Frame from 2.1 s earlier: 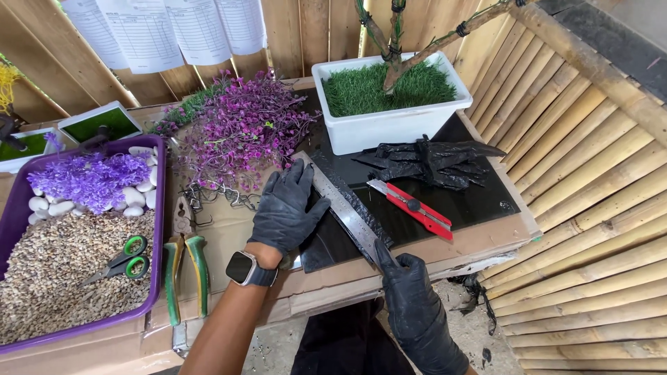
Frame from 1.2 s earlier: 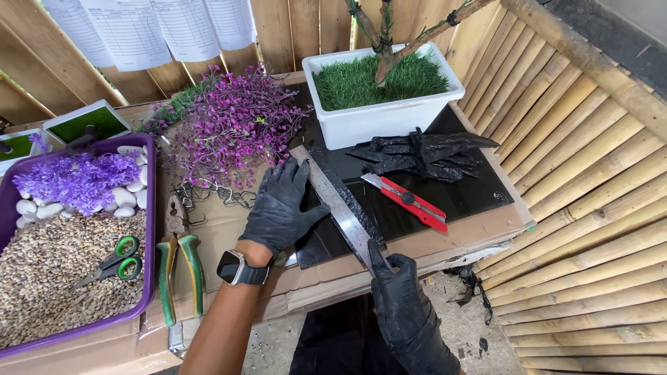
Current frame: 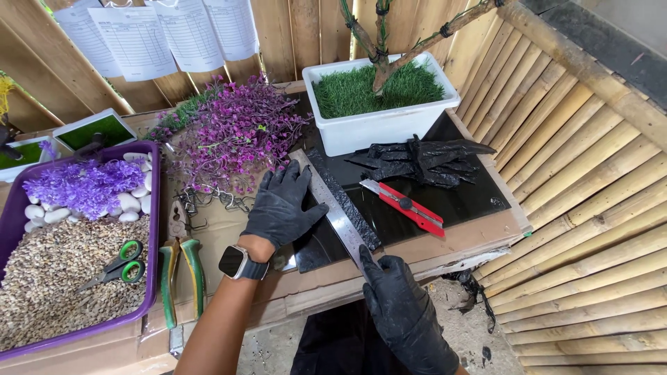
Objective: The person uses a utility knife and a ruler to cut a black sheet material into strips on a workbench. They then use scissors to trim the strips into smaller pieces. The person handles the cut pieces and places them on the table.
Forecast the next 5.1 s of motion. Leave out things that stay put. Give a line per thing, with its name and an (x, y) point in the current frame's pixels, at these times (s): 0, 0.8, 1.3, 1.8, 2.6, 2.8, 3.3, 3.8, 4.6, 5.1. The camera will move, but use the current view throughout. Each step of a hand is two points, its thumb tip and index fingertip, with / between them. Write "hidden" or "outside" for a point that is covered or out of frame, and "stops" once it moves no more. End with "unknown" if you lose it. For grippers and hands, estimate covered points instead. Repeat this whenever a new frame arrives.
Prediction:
red utility knife: (406, 206) (398, 202) (335, 168) (313, 162) (325, 191) (341, 205) (366, 240) (379, 262) (389, 276) (361, 204)
right hand: (367, 287)/(364, 248) (400, 213)/(403, 194) (333, 190)/(326, 155) (318, 176)/(308, 152) (333, 201)/(329, 185) (341, 222)/(343, 222) (388, 274)/(369, 238) (408, 298)/(388, 262) (407, 307)/(398, 271) (375, 225)/(364, 196)

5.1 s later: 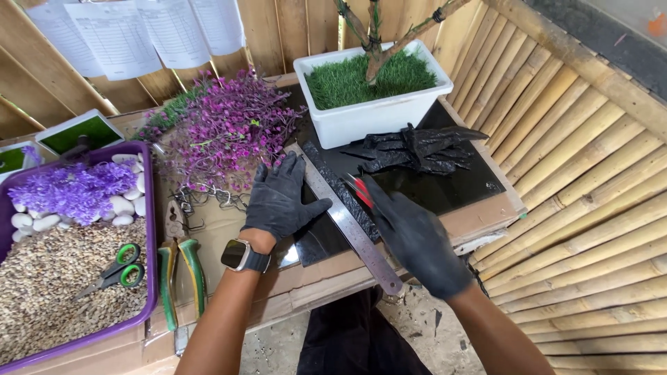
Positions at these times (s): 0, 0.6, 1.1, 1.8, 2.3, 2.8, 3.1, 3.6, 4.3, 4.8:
red utility knife: (364, 194) (319, 153) (311, 150) (315, 157) (353, 202) (387, 241) (391, 244) (383, 184) (391, 194) (397, 203)
left hand: (330, 203)/(304, 158) (328, 195)/(302, 151) (327, 193)/(302, 148) (327, 190)/(304, 146) (329, 195)/(304, 147) (328, 191)/(302, 148) stops
right hand: (378, 214)/(366, 185) (328, 171)/(325, 153) (324, 168)/(318, 155) (352, 165)/(324, 154) (413, 243)/(380, 224) (423, 279)/(394, 243) (418, 281)/(398, 247) (387, 207)/(393, 177) (325, 203)/(312, 166) (294, 171)/(290, 146)

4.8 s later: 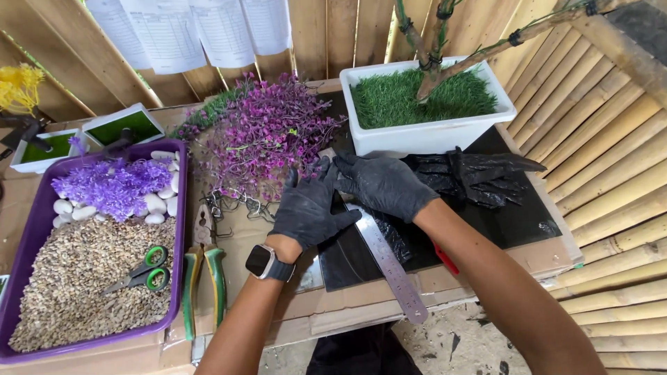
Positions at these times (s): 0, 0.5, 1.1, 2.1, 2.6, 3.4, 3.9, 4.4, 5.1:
steel ruler: (372, 232) (372, 232) (372, 232) (369, 237) (397, 222) (387, 238) stops
narrow black plastic strip: (387, 227) (401, 235) (443, 200) (467, 176) stops
wide folded black plastic strip: hidden hidden hidden hidden (365, 229) (385, 289) (385, 275) (405, 289) (395, 241)
left hand: (363, 210)/(339, 161) (362, 210)/(337, 160) (352, 203)/(333, 163) (327, 217)/(333, 212) (405, 312)/(390, 250) (372, 283)/(369, 262) (371, 283)/(377, 269) (230, 367)/(249, 371) (385, 285)/(386, 273)
right hand: (329, 189)/(327, 161) (357, 196)/(357, 167) (434, 146)/(443, 129) (391, 315)/(395, 263) (439, 274)/(437, 241) (405, 318)/(406, 312) (386, 319)/(404, 315) (475, 222)/(466, 222) (428, 197)/(410, 196)

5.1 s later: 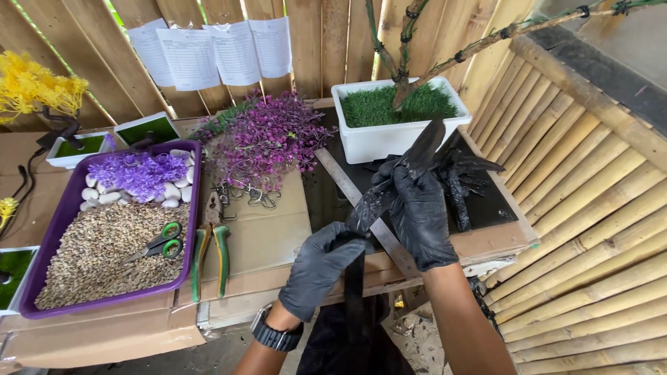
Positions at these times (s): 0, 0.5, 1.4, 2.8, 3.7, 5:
wide folded black plastic strip: (372, 206) (355, 189) (346, 195) (358, 235) (380, 297) (375, 252)
left hand: (365, 244)/(366, 235) (328, 209)/(325, 211) (312, 212)/(315, 209) (362, 235)/(355, 228) (370, 303)/(380, 288) (367, 279)/(354, 236)
right hand: (397, 168)/(384, 170) (417, 185)/(428, 196) (398, 223)/(403, 205) (358, 241)/(359, 212) (389, 302)/(389, 303) (396, 243)/(400, 262)

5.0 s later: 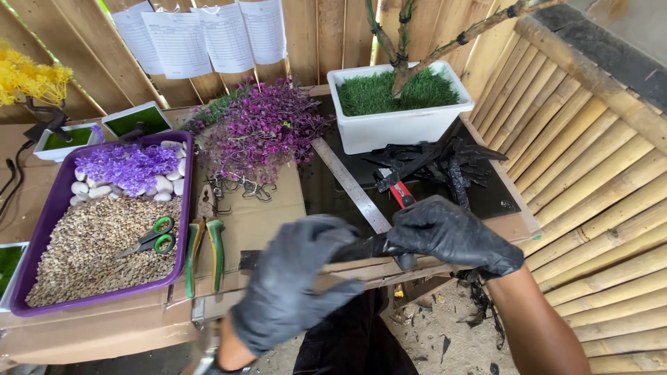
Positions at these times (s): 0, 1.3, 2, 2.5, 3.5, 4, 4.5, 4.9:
wide folded black plastic strip: (370, 247) (365, 237) (365, 250) (365, 252) (431, 306) (412, 222) (394, 224) (393, 251)
thin black plastic strip: hidden hidden hidden hidden (354, 281) (276, 204) (263, 229) (263, 229)
left hand: (362, 275)/(348, 231) (355, 242)/(357, 240) (347, 256)/(355, 220) (356, 251)/(352, 250) (318, 279)/(318, 279) (337, 176)/(314, 142) (380, 202)/(372, 186) (375, 207)/(370, 199)
right hand: (391, 238)/(397, 257) (371, 233)/(363, 221) (366, 275)/(358, 228) (362, 257)/(366, 257) (425, 274)/(417, 277) (392, 168)/(395, 157) (385, 170)/(382, 154) (372, 205)/(394, 166)

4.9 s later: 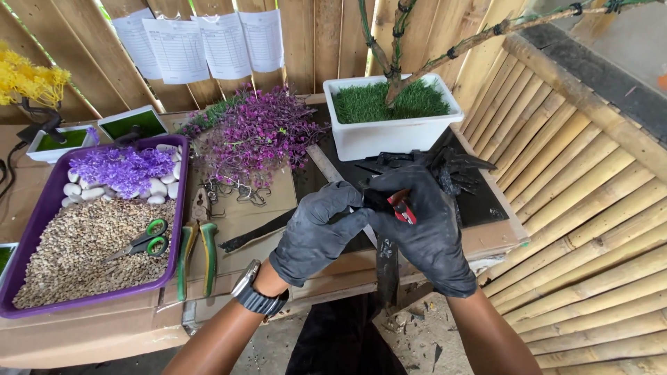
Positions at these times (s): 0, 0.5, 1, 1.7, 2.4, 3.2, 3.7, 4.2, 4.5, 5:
wide folded black plastic strip: (387, 255) (382, 267) (373, 257) (369, 263) (371, 247) (367, 247) (324, 218) (343, 220) (346, 234) (332, 232)
left hand: (370, 213)/(365, 204) (365, 219)/(362, 207) (359, 217)/(357, 210) (361, 218)/(360, 207) (363, 218)/(344, 186) (352, 204)/(346, 187) (287, 178)/(296, 154) (323, 181)/(330, 181) (315, 179)/(316, 184) (316, 178)/(319, 171)
right hand: (367, 211)/(388, 172) (367, 206)/(372, 196) (368, 212)/(376, 196) (370, 211)/(378, 194) (371, 219)/(373, 213) (359, 225)/(356, 215) (369, 257)/(370, 228) (351, 249)/(358, 228) (353, 257)/(356, 248) (396, 221)/(399, 205)

